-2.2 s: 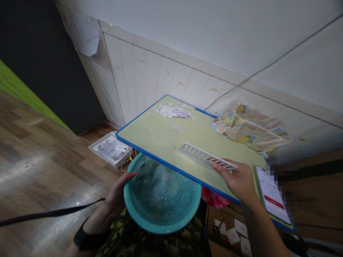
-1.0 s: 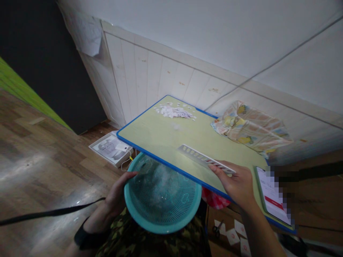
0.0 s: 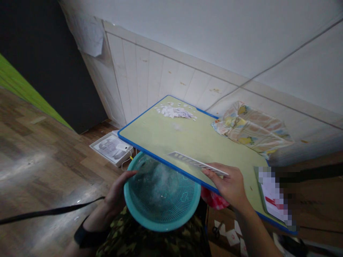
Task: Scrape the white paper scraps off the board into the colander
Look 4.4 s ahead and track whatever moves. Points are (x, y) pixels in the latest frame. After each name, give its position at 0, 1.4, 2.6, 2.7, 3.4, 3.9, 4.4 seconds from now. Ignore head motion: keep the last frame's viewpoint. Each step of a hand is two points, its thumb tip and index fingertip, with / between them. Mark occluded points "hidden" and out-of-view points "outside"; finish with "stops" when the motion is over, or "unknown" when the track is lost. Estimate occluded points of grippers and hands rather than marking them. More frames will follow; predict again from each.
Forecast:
white slotted plastic scraper: (197, 165) (200, 166) (208, 153) (211, 154) (200, 147) (200, 149) (202, 166)
right hand: (205, 169)/(200, 168) (208, 171)/(204, 171) (213, 158)/(211, 157) (217, 160)/(214, 159) (206, 153)/(203, 150) (206, 155)/(204, 152) (210, 171)/(205, 169)

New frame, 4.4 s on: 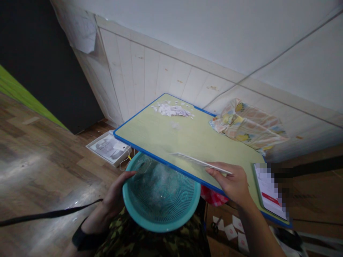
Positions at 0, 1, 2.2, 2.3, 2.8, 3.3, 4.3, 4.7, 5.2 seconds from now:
white slotted plastic scraper: (200, 164) (204, 172) (191, 203) (190, 204) (221, 152) (211, 131) (203, 128) (206, 144) (206, 154)
right hand: (208, 169)/(203, 167) (214, 179)/(207, 178) (216, 215)/(197, 202) (216, 217)/(197, 204) (228, 159)/(230, 156) (217, 133)/(218, 132) (208, 130)/(208, 131) (213, 147)/(211, 146) (215, 158)/(212, 155)

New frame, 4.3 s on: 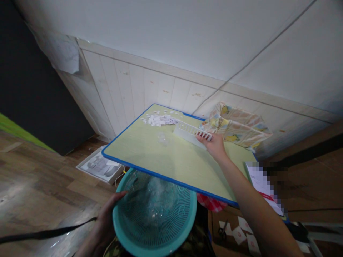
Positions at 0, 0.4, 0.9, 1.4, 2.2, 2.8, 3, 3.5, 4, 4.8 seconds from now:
white slotted plastic scraper: (192, 135) (196, 151) (197, 161) (195, 160) (204, 179) (204, 188) (204, 188) (187, 167) (191, 182) (196, 158)
right hand: (197, 137)/(197, 137) (203, 154)/(202, 152) (205, 165)/(203, 162) (202, 165)/(200, 162) (211, 184)/(207, 182) (213, 191)/(206, 189) (214, 192)/(207, 190) (195, 172)/(191, 169) (200, 184)/(196, 182) (203, 162)/(202, 158)

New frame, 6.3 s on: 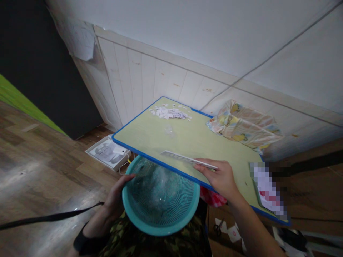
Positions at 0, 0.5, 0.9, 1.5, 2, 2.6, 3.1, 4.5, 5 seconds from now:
white slotted plastic scraper: (189, 161) (190, 156) (193, 155) (191, 156) (189, 154) (210, 152) (211, 165) (210, 180) (207, 175)
right hand: (196, 166)/(192, 162) (196, 161)/(193, 158) (199, 159)/(197, 156) (198, 160)/(195, 157) (197, 159)/(193, 157) (216, 158)/(214, 155) (219, 171)/(215, 168) (218, 185)/(213, 183) (216, 182)/(212, 180)

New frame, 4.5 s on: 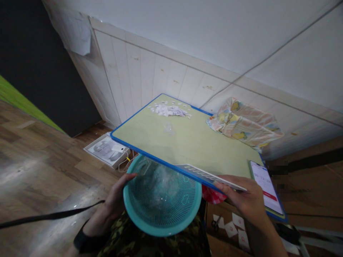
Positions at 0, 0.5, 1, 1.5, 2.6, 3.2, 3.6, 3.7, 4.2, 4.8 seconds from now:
white slotted plastic scraper: (210, 178) (207, 173) (209, 164) (202, 166) (191, 154) (185, 164) (194, 140) (194, 132) (183, 127) (183, 126)
teal plastic colander: (162, 193) (162, 193) (161, 191) (161, 190) (156, 185) (156, 185) (156, 185) (156, 186) (160, 191) (160, 192)
left hand: (137, 176)/(144, 179) (138, 176)/(144, 179) (136, 176)/(141, 177) (135, 175)/(140, 178) (131, 173)/(136, 172) (131, 173)/(136, 174) (130, 174)/(136, 173) (132, 174)/(137, 172) (138, 175)/(142, 172) (138, 174)/(143, 173)
right hand: (218, 183)/(213, 181) (216, 180)/(212, 178) (214, 169)/(211, 167) (206, 172)/(203, 169) (196, 160)/(193, 157) (193, 169)/(188, 166) (201, 146)/(199, 143) (199, 138)/(198, 135) (189, 128)/(189, 126) (189, 126)/(190, 125)

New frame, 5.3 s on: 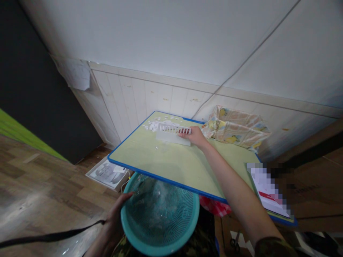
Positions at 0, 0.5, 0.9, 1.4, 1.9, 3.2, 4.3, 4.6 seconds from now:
white slotted plastic scraper: (174, 135) (180, 134) (176, 138) (177, 135) (178, 136) (173, 139) (179, 140) (186, 139)
left hand: (136, 195)/(141, 191) (135, 195)/(141, 192) (135, 195)/(140, 194) (134, 195)/(139, 195) (134, 194)/(140, 196) stops
right hand: (179, 134)/(181, 135) (184, 134)/(186, 133) (183, 138)/(183, 135) (182, 135)/(185, 135) (183, 137)/(183, 135) (178, 140)/(179, 138) (186, 141)/(184, 137) (191, 139)/(191, 136)

